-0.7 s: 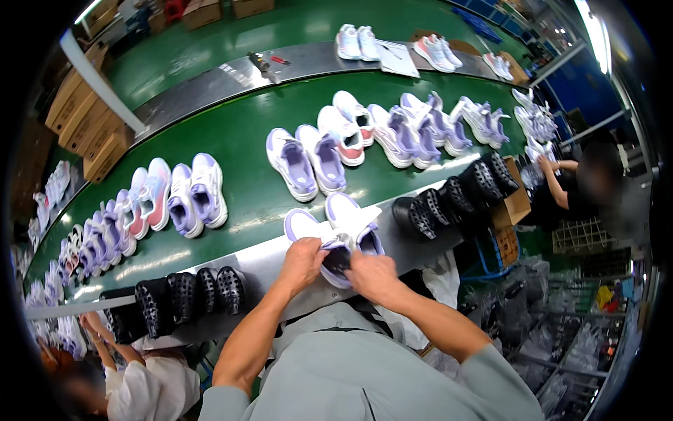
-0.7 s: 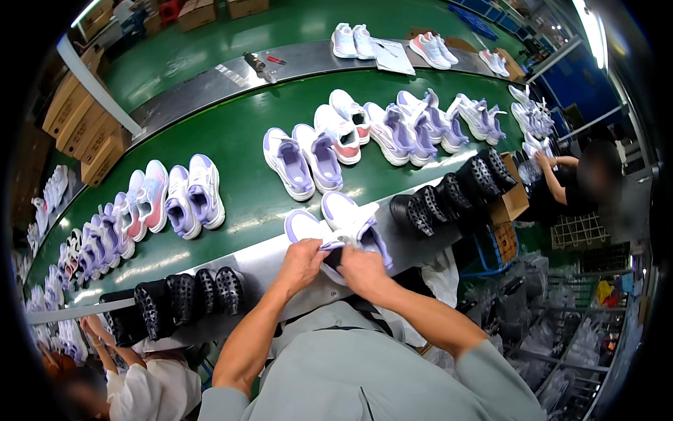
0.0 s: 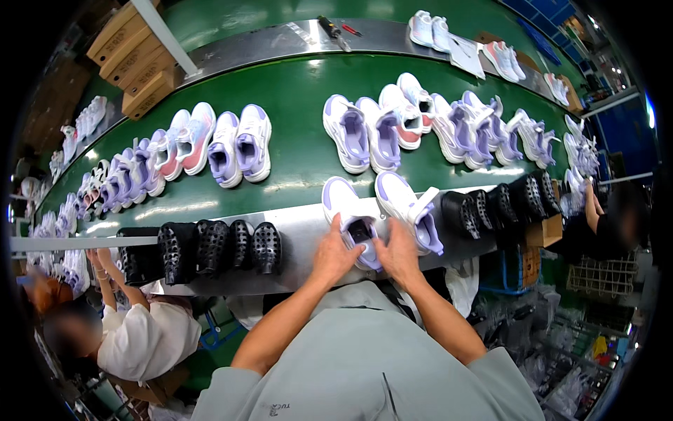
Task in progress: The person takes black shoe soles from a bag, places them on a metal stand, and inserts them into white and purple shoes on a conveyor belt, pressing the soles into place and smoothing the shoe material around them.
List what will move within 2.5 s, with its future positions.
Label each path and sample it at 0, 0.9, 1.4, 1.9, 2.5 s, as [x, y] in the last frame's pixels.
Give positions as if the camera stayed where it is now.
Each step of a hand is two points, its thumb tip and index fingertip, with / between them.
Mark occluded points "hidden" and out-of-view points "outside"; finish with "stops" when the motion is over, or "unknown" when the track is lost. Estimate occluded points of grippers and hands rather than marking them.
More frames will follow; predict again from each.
white and purple sneaker: [350, 219] [353, 218] [333, 229] [283, 144] [271, 145]
white and purple sneaker: [408, 212] [408, 211] [373, 225] [317, 143] [304, 135]
white and purple sneaker: [346, 133] [346, 133] [346, 133] [354, 123] [338, 121]
white and purple sneaker: [379, 135] [379, 135] [379, 135] [384, 125] [365, 139]
left hand: [362, 247]/[337, 215] [368, 277]/[370, 260] [373, 273]/[365, 265] [310, 184]/[309, 180] [369, 228]/[367, 216]
right hand: [386, 236]/[397, 219] [434, 230]/[441, 219] [392, 181]/[392, 160] [367, 151]/[376, 144] [415, 139]/[417, 120]

